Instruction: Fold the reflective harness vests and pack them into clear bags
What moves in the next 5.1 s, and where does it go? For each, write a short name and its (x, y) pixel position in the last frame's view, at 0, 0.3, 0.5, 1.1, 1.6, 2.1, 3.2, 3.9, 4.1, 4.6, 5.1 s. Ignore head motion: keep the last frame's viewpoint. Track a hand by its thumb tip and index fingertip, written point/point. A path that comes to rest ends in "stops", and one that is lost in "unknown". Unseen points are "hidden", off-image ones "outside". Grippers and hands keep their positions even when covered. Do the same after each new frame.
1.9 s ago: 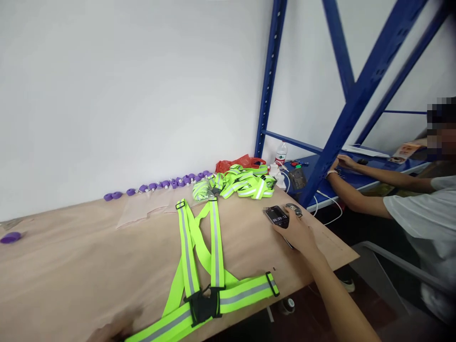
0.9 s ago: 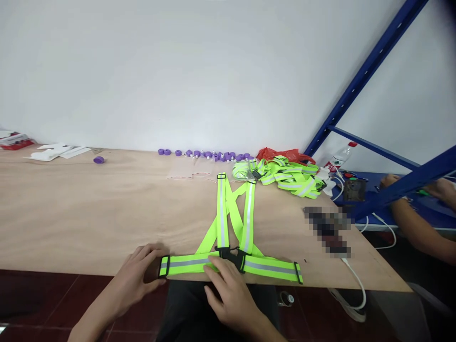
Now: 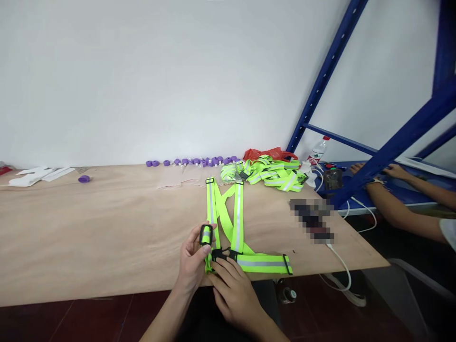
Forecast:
neon reflective harness vest: (228, 236) (227, 235) (227, 230) (224, 231) (226, 232) (227, 227) (225, 228) (226, 226) (225, 226) (226, 228) (226, 232)
left hand: (208, 244)/(207, 224) (205, 243)/(204, 221) (244, 263)/(251, 243) (249, 268)/(255, 254) (245, 273)/(246, 260) (240, 269)/(243, 257) (243, 304)/(242, 276) (241, 321)/(251, 316) (201, 267)/(209, 254) (212, 268)/(216, 253) (216, 265)/(210, 233)
right hand: (217, 285)/(205, 274) (217, 285)/(205, 272) (218, 288)/(209, 279) (278, 276)/(273, 254) (288, 270)/(284, 251) (255, 254)/(252, 233) (204, 275)/(198, 254) (204, 277)/(198, 255) (203, 274)/(201, 257) (216, 273)/(207, 262) (235, 271)/(222, 258)

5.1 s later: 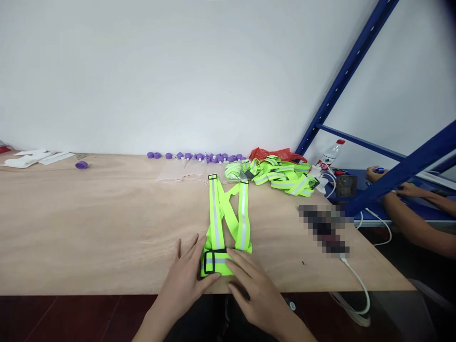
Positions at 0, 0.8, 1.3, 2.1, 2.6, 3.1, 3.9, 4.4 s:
neon reflective harness vest: (227, 233) (226, 231) (227, 232) (227, 248) (229, 249) (229, 240) (231, 246) (231, 247)
left hand: (214, 269)/(210, 233) (213, 269)/(214, 238) (214, 272)/(218, 241) (208, 286)/(225, 266) (224, 297)/(223, 270) (223, 244)/(223, 250) (221, 270)/(224, 267) (215, 289)/(227, 258)
right hand: (236, 280)/(222, 263) (241, 272)/(226, 261) (242, 275)/(227, 260) (244, 291)/(230, 268) (247, 287)/(238, 274) (241, 251)/(235, 245) (241, 261)/(240, 250) (239, 292)/(238, 262)

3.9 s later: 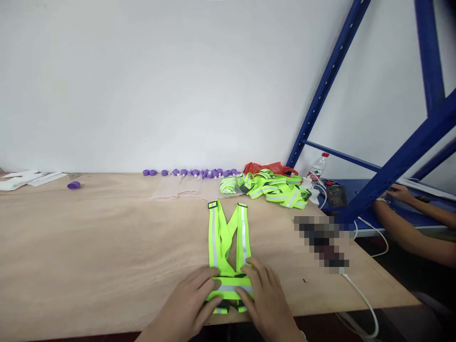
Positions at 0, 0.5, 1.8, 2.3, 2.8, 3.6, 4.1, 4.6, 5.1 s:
neon reflective harness vest: (229, 266) (229, 267) (226, 256) (228, 258) (229, 267) (231, 274) (232, 276) (233, 277) (241, 257)
left hand: (219, 294)/(223, 291) (214, 318)/(225, 280) (221, 269)/(221, 266) (226, 272)/(223, 262) (220, 293)/(226, 264) (218, 278)/(223, 255) (219, 296)/(226, 273) (214, 301)/(223, 266) (229, 241)/(235, 241)
right hand: (240, 283)/(238, 270) (240, 320)/(237, 284) (244, 260)/(243, 262) (241, 273)/(239, 260) (239, 308)/(236, 268) (241, 290)/(234, 271) (239, 302)/(236, 289) (249, 303)/(241, 296) (254, 262)/(249, 254)

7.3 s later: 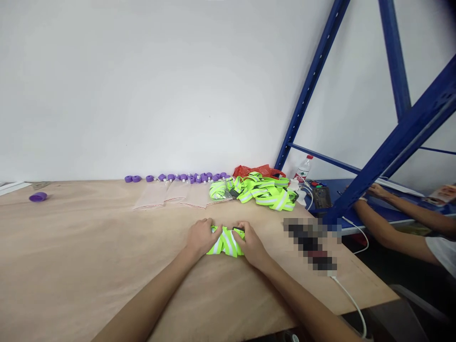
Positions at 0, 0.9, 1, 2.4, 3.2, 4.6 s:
neon reflective harness vest: (226, 241) (224, 237) (223, 231) (229, 220) (229, 219) (240, 213)
clear plastic zip bag: (197, 195) (197, 195) (197, 195) (197, 195) (197, 193) (214, 189)
left hand: (220, 224)/(215, 230) (219, 217)/(215, 211) (215, 211)/(210, 207) (195, 208)/(197, 207) (195, 198)/(199, 196) (229, 216)/(237, 202)
right hand: (235, 231)/(238, 230) (217, 231)/(218, 221) (218, 225)/(218, 218) (230, 213)/(230, 209) (231, 211)/(231, 206) (242, 204)/(242, 195)

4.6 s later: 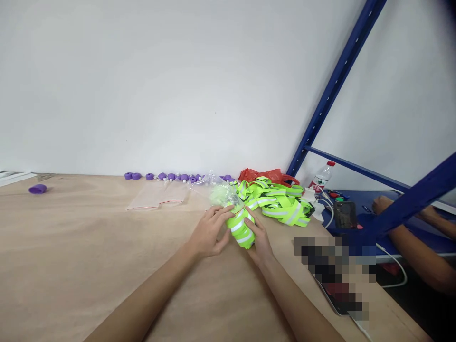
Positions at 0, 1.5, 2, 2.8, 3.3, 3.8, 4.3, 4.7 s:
neon reflective harness vest: (242, 227) (238, 228) (238, 226) (234, 230) (229, 221) (217, 214) (219, 208) (223, 208)
clear plastic zip bag: (214, 195) (215, 191) (214, 203) (216, 210) (218, 212) (216, 212) (219, 206) (224, 208)
left hand: (228, 231)/(239, 216) (223, 211)/(220, 209) (233, 221)/(230, 212) (243, 227)/(238, 220) (236, 224)/(233, 221) (229, 220)/(228, 221) (234, 224)/(229, 219) (237, 225)/(236, 228)
right hand: (245, 217)/(246, 205) (243, 222)/(242, 210) (243, 220)/(244, 213) (242, 222)/(243, 217) (243, 221)/(246, 213) (232, 225)/(234, 233) (230, 226)/(233, 232) (232, 226)/(232, 228)

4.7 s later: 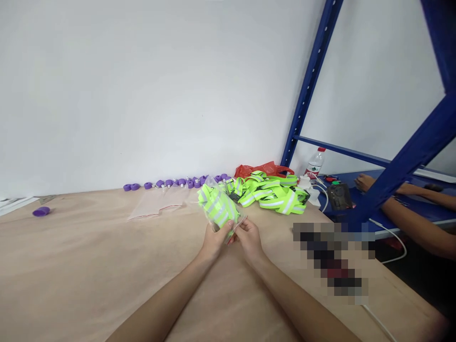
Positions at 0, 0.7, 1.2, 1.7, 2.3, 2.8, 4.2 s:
neon reflective harness vest: (218, 206) (215, 203) (218, 206) (234, 233) (228, 241) (230, 242) (234, 252)
clear plastic zip bag: (219, 206) (217, 204) (219, 211) (233, 230) (228, 236) (230, 238) (233, 248)
left hand: (232, 220)/(232, 223) (227, 215)/(229, 213) (221, 207)/(228, 218) (234, 216)/(232, 206) (225, 206)/(229, 212) (223, 208)/(225, 213) (233, 216)/(231, 215)
right hand: (228, 222)/(229, 224) (227, 227)/(230, 231) (232, 227)/(223, 216) (244, 208)/(246, 211) (241, 210)/(238, 208) (245, 209)/(243, 211) (239, 215)/(238, 218)

